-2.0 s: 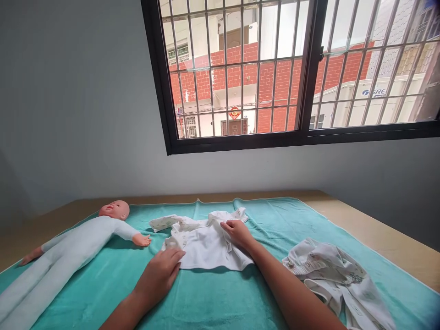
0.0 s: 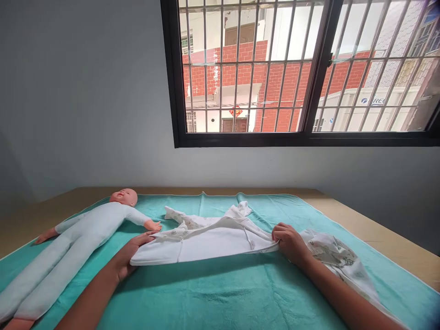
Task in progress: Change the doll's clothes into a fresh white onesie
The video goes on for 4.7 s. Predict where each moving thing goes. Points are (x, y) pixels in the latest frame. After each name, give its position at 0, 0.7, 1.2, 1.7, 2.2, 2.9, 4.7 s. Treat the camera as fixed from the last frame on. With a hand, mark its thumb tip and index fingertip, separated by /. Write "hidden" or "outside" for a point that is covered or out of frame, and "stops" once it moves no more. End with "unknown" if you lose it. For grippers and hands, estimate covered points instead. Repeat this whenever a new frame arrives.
white snap-button baby top: (210, 240) (210, 253) (218, 246) (222, 245) (219, 240) (224, 242) (220, 237)
left hand: (156, 236)/(160, 231) (145, 246)/(139, 259) (188, 229)/(193, 219) (194, 215)/(191, 222) (189, 209)/(188, 217) (213, 214)/(214, 217) (235, 279)/(243, 271)
right hand: (281, 238)/(277, 246) (283, 229)/(273, 224) (247, 223)/(235, 215) (243, 223)/(238, 223) (250, 214)/(245, 216) (251, 215)/(247, 209) (251, 212)/(256, 223)

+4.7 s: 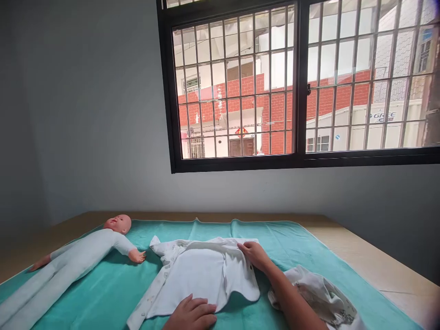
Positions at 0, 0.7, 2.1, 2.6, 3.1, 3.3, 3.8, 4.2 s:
white snap-button baby top: (199, 273) (193, 270) (172, 273) (142, 278) (171, 256) (175, 254) (178, 249) (176, 249)
left hand: outside/(219, 321) (239, 317)/(237, 310) (165, 249)/(165, 255) (173, 241)/(176, 248) (155, 251)/(157, 241) (160, 248)/(162, 241) (152, 247)/(155, 242) (148, 244)/(148, 249)
right hand: (238, 243)/(243, 257) (240, 245)/(238, 245) (220, 263)/(215, 255) (183, 256)/(183, 253) (181, 239)/(182, 247) (189, 236)/(187, 241) (187, 236)/(186, 243) (186, 237)/(185, 236)

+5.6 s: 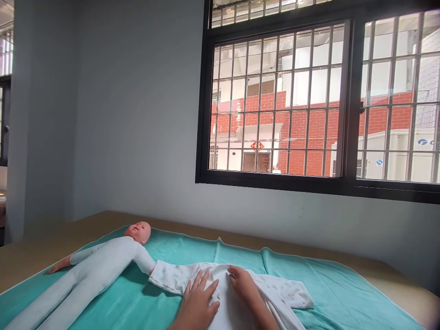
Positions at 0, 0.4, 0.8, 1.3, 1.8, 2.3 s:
white snap-button baby top: (225, 303) (229, 324) stops
left hand: (214, 307)/(218, 282) (212, 298)/(212, 279) (212, 297)/(211, 278) (216, 303)/(220, 288) stops
right hand: (231, 276)/(224, 273) (226, 280)/(224, 271) (224, 282)/(222, 274) (222, 285)/(216, 286) stops

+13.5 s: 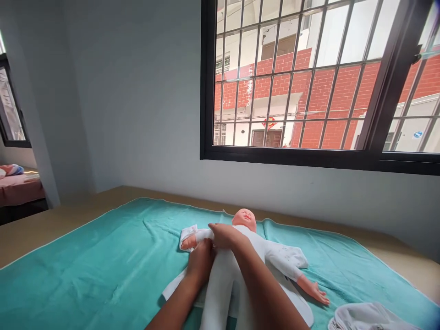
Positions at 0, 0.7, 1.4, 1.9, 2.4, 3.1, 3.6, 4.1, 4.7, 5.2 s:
white snap-button baby top: (237, 275) (210, 269) (209, 268) (200, 270) (194, 264) (238, 291) (235, 288) (243, 296) (238, 297) (254, 287)
baby doll with white cloth body: (232, 257) (229, 261) (232, 264) (240, 265) (236, 263) (211, 261) (210, 265) (210, 265) (216, 266) (219, 271)
left hand: (212, 246)/(214, 249) (189, 230)/(190, 232) (218, 225)/(219, 224) (197, 224)/(196, 223) (195, 224)/(195, 222) (201, 228)/(201, 233) (183, 265)/(176, 264) (221, 254)/(223, 266) (272, 302)/(278, 291) (267, 261)/(263, 255)
right hand: (216, 245)/(211, 237) (214, 233)/(216, 228) (213, 235)/(211, 235) (250, 230)/(262, 244) (248, 234)/(244, 243) (226, 238)/(223, 247) unknown

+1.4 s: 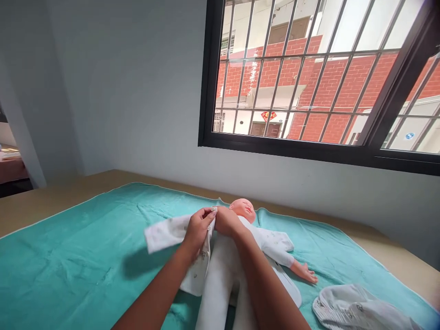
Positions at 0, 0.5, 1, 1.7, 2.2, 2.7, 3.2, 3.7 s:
white snap-button baby top: (206, 252) (197, 254) (192, 248) (236, 275) (233, 272) (242, 280) (235, 280) (252, 271)
baby doll with white cloth body: (230, 249) (238, 250) (236, 249) (210, 246) (208, 250) (208, 250) (213, 250) (217, 256)
left hand: (217, 211)/(218, 211) (195, 210)/(194, 209) (193, 210)/(193, 208) (200, 214)/(200, 218) (180, 249)/(174, 248) (221, 239)/(222, 251) (265, 283)/(271, 273) (265, 247)/(262, 241)
right hand: (210, 221)/(209, 221) (247, 218)/(259, 231) (246, 221)/(242, 229) (224, 224)/(220, 233) unknown

